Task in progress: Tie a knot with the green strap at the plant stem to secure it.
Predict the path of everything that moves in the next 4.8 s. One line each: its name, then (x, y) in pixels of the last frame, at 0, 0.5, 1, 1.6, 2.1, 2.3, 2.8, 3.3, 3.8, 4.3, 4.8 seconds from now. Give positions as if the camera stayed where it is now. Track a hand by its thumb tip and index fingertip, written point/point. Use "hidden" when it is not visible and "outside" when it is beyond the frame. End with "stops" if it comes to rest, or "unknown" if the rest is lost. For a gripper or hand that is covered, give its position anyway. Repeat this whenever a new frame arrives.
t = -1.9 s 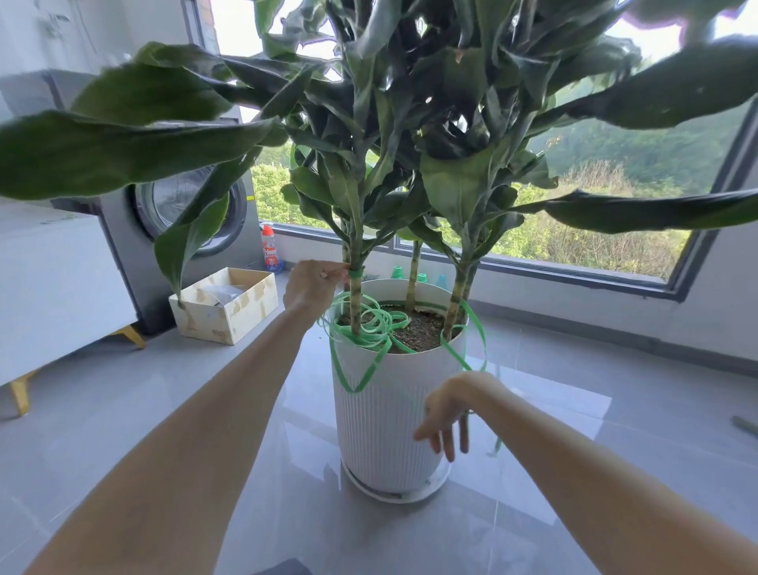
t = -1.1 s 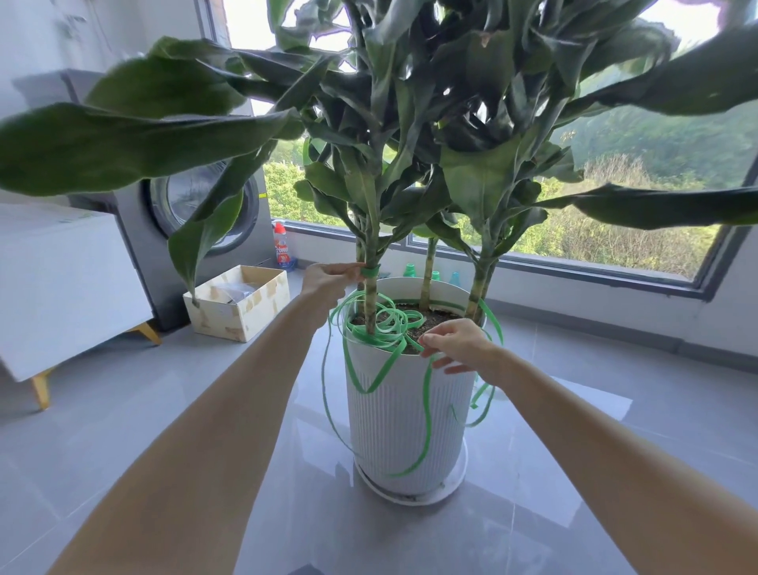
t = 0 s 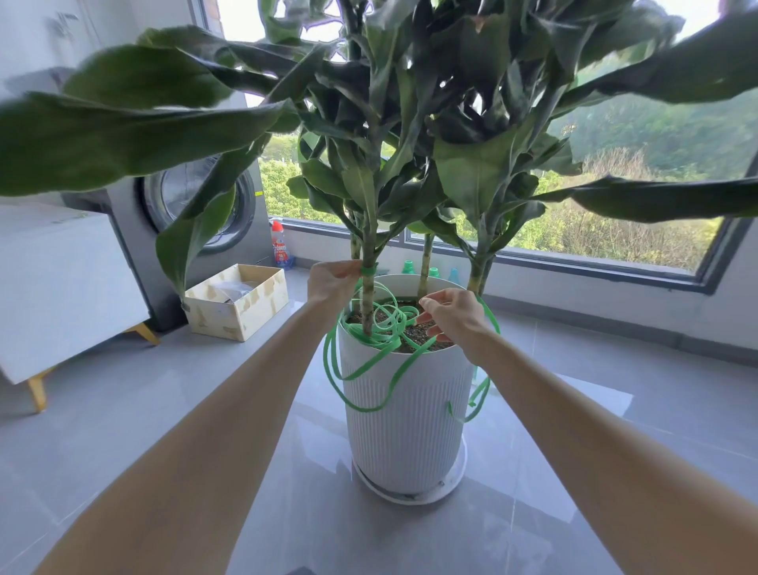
green plastic strap: (381, 324) (381, 322) (382, 324) (387, 323) (396, 325) (396, 324) (391, 324) (399, 335) (389, 331) (377, 324) (398, 327)
left hand: (370, 267)/(363, 261) (368, 264)/(371, 259) (360, 268)/(369, 262) (360, 269)/(368, 261) (363, 268)/(368, 261) (364, 268)/(368, 260) (366, 279)/(370, 263) (401, 317)/(404, 317) (389, 368)/(382, 382) (346, 334)/(346, 348) (399, 316)/(377, 286)
right hand: (424, 297)/(423, 299) (413, 276)/(410, 275) (383, 280)/(384, 272) (415, 265)/(435, 289) (426, 279)/(454, 294) (426, 280)/(439, 290) (439, 271)/(436, 281) (421, 277)/(421, 283) (428, 273)/(429, 280) (435, 285)/(438, 290) (423, 340)/(439, 325)

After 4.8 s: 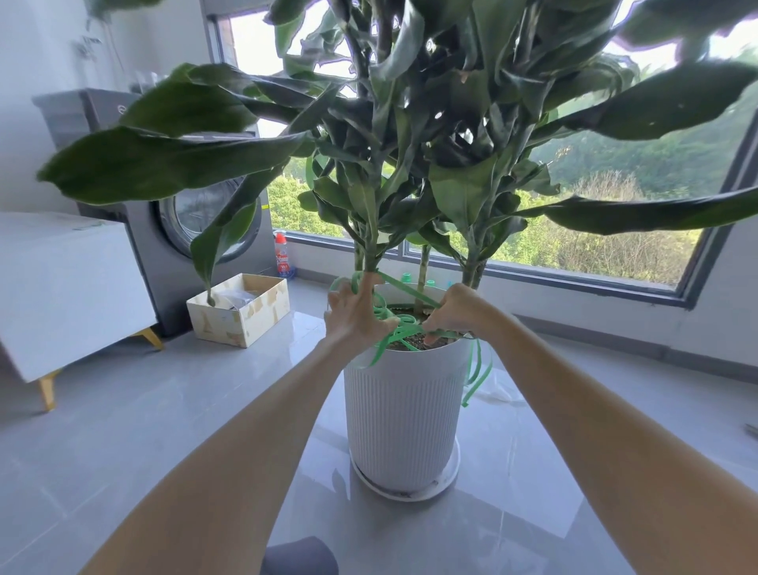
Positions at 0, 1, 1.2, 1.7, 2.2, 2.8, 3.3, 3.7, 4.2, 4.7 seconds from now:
green plastic strap: (397, 325) (379, 324) (375, 321) (379, 324) (375, 316) (374, 315) (376, 312) (407, 322) (403, 315) (373, 317)
left hand: (398, 315)/(379, 288) (370, 329)/(364, 342) (346, 323)/(349, 327) (365, 316)/(359, 319) (338, 316)/(337, 319) (343, 319)/(335, 333) (332, 301)/(331, 283) (419, 333)/(413, 314) (406, 328)/(407, 324) (378, 285)/(384, 288)
right hand: (419, 336)/(433, 324) (435, 268)/(440, 273) (436, 263)/(447, 274) (429, 284)/(437, 288) (415, 351)/(435, 344) (473, 275)/(462, 268) (454, 278)/(451, 270) (449, 292)/(450, 304) (457, 304)/(456, 301) (458, 312)/(460, 287)

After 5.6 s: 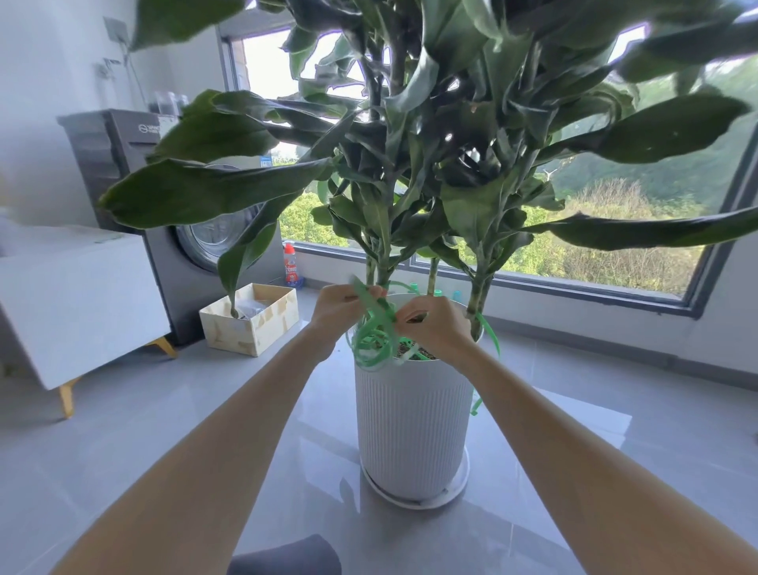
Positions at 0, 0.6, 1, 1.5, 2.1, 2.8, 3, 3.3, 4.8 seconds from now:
green plastic strap: (374, 332) (392, 336) (384, 334) (389, 341) (412, 342) (391, 340) (389, 341) (388, 337) (363, 342)
left hand: (380, 289)/(382, 291) (376, 358)/(369, 363) (340, 370)/(338, 367) (365, 367)/(363, 356) (397, 337)/(393, 344) (349, 332)/(357, 334) (351, 338)/(358, 340) (358, 335)/(358, 341) (446, 304)/(445, 303)
right hand: (384, 326)/(390, 322) (429, 311)/(429, 312) (440, 308)/(446, 322) (447, 362)/(454, 364) (491, 393)/(496, 416) (427, 408)/(419, 408) (436, 398)/(422, 397) (415, 374)/(419, 372) (469, 319)/(467, 320)

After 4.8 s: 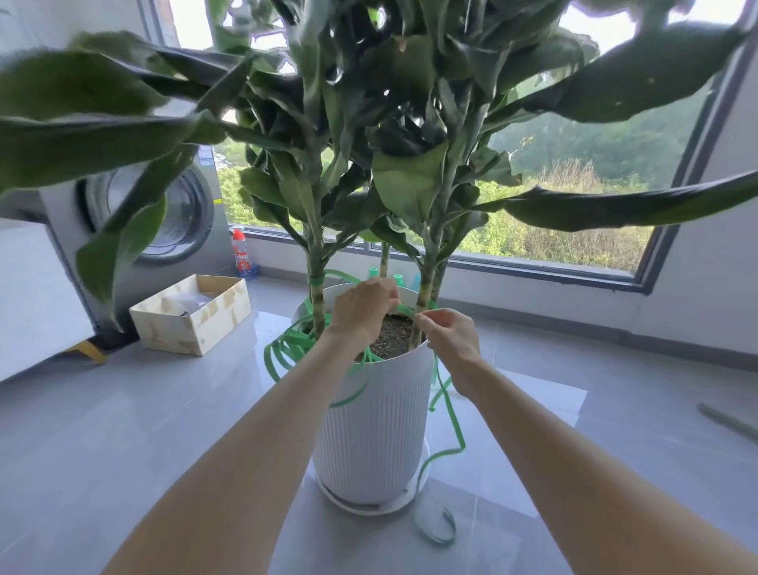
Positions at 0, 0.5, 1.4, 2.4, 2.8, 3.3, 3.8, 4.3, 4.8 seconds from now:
green plastic strap: (296, 346) (297, 346) (304, 341) (295, 347) (324, 349) (345, 329) (335, 342) (338, 334) (324, 328)
left hand: (393, 296)/(392, 295) (390, 277)/(388, 279) (409, 266)/(412, 265) (382, 336)/(388, 321) (438, 369)/(450, 345) (406, 364)/(410, 382) (346, 453)/(353, 446) (370, 370)/(378, 367) (426, 295)/(438, 313)
right hand: (419, 313)/(416, 314) (436, 284)/(422, 296) (435, 276)/(441, 265) (471, 313)/(473, 322) (477, 321)/(481, 319) (489, 332)/(482, 328) (462, 341)/(455, 347) (450, 331)/(438, 338) (419, 379)/(409, 391)

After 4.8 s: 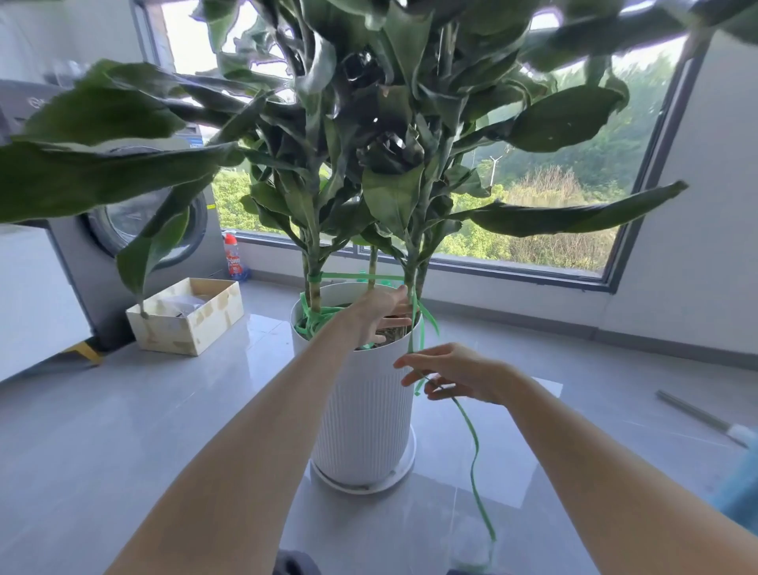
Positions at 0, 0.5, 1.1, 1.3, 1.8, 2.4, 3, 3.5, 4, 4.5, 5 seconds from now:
green plastic strap: (322, 318) (326, 319) (356, 326) (350, 323) (347, 322) (349, 323) (344, 324) (339, 323) stops
left hand: (408, 290)/(418, 305) (401, 292)/(404, 299) (357, 292)/(352, 304) (349, 292)/(342, 298) (346, 290)/(341, 300) (344, 283)/(341, 292) (340, 284)/(335, 293) (333, 285)/(329, 292) (325, 277)/(322, 282) (317, 280)/(313, 283) (313, 280)/(309, 282)
right hand: (403, 359)/(394, 369) (401, 404)/(389, 400) (421, 307)/(414, 290) (411, 309)/(408, 296) (413, 302)/(411, 280) (410, 301)/(415, 279) (409, 300)/(412, 279) (407, 293)/(412, 274) (392, 290)/(392, 271) (378, 277)/(378, 270) (376, 276)/(379, 270)

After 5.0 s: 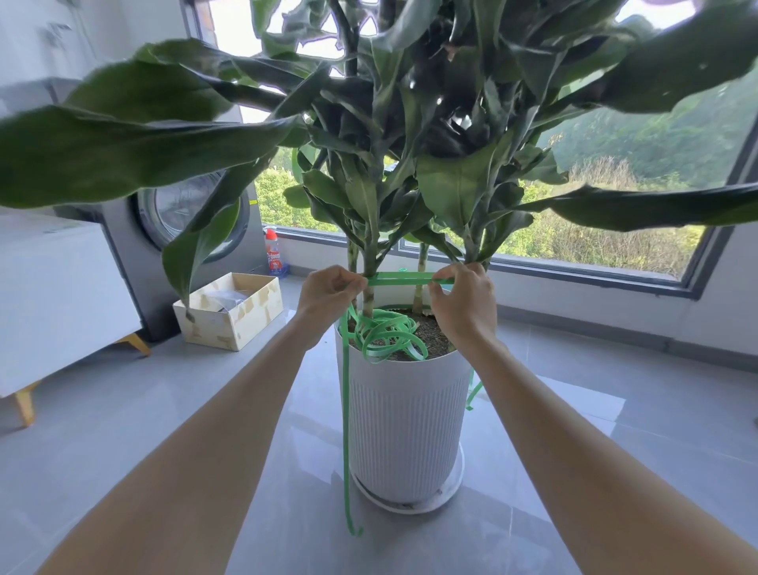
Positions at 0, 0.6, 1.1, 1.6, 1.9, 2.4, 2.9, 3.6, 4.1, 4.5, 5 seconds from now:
left hand: (364, 281)/(359, 283) (363, 281)/(358, 282) (363, 281)/(359, 279) (364, 273)/(357, 271) (367, 277)/(358, 272) (367, 283)/(362, 272) (369, 282)/(372, 272) (366, 279)/(368, 269) stops
right hand: (437, 279)/(438, 271) (440, 285)/(437, 270) (440, 287)/(437, 268) (442, 289)/(438, 270) (441, 289)/(439, 270) (440, 290)/(437, 272) (441, 290)/(438, 272) (421, 279)/(405, 262) (410, 278)/(386, 269) (411, 281)/(400, 263) (410, 281)/(389, 271)

